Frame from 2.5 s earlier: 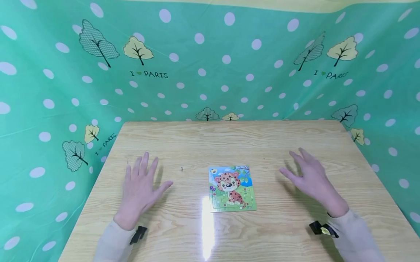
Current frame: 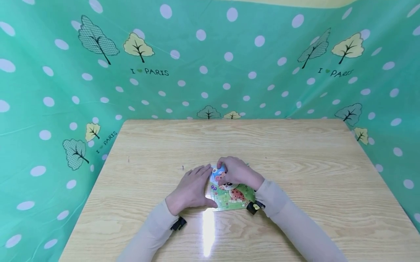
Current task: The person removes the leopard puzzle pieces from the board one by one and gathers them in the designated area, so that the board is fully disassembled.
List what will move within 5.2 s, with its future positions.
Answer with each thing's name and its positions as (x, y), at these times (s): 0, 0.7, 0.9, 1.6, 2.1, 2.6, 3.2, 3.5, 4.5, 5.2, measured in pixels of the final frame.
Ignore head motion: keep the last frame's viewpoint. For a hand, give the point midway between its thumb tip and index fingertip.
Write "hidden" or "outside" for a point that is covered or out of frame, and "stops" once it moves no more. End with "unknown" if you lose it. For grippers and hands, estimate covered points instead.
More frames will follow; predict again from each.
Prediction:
puzzle piece with sun and leopard ear: (218, 172) (218, 171) (219, 170) (224, 167) (238, 166) (252, 163) (266, 159) (273, 158) (279, 154) (279, 156)
right hand: (214, 178) (217, 169) (218, 168) (226, 162) (239, 159) (255, 156) (269, 153) (276, 152) (283, 148) (280, 145)

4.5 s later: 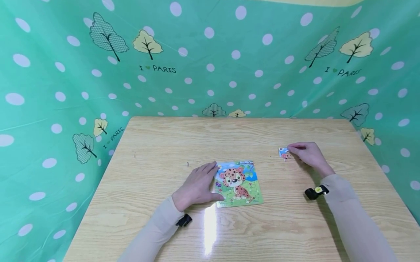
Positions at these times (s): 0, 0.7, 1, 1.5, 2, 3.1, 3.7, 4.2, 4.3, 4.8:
right hand: (289, 147) (286, 144) (275, 147) (257, 157) (240, 165) (230, 175) stops

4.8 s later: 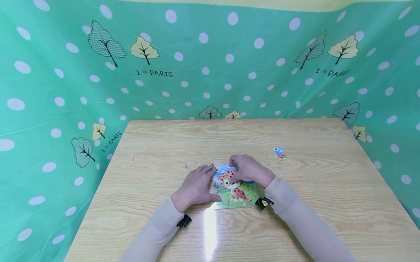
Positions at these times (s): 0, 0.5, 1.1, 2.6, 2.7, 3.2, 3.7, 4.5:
puzzle piece with spotted leopard forehead: (230, 170) (231, 170) (231, 169) (247, 159) (251, 158) (268, 152) (278, 150) (293, 151)
right hand: (228, 176) (228, 173) (232, 167) (252, 155) (254, 154) (272, 148) (282, 145) (297, 145)

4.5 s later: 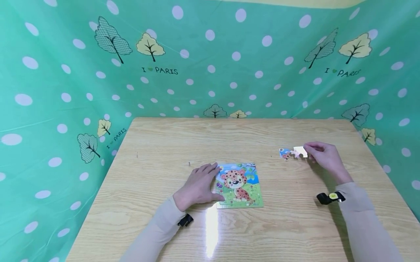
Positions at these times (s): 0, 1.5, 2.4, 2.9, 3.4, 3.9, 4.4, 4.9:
right hand: (304, 146) (306, 148) (287, 149) (255, 167) (245, 177) stops

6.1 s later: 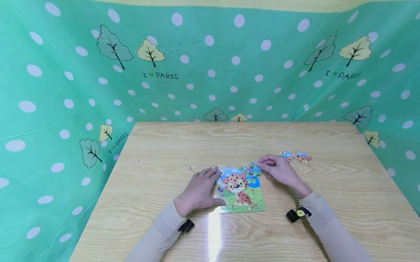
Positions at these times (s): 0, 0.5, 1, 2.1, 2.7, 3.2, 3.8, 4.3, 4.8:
blue puzzle piece with green leaves: (255, 170) (261, 168) (275, 161) (306, 155) (319, 157) stops
right hand: (257, 166) (262, 161) (277, 154) (309, 148) (324, 149) (324, 151) (319, 149) (298, 152) (278, 159)

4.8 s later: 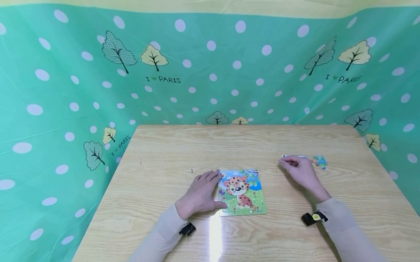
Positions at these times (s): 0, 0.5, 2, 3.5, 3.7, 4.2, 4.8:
puzzle piece with leopard cheek and flowers: (226, 192) (226, 192) (226, 192) (227, 188) (228, 187) (238, 184) (256, 177)
right hand: (280, 162) (263, 168) (227, 194) (230, 186) (232, 186) (240, 182) (257, 174)

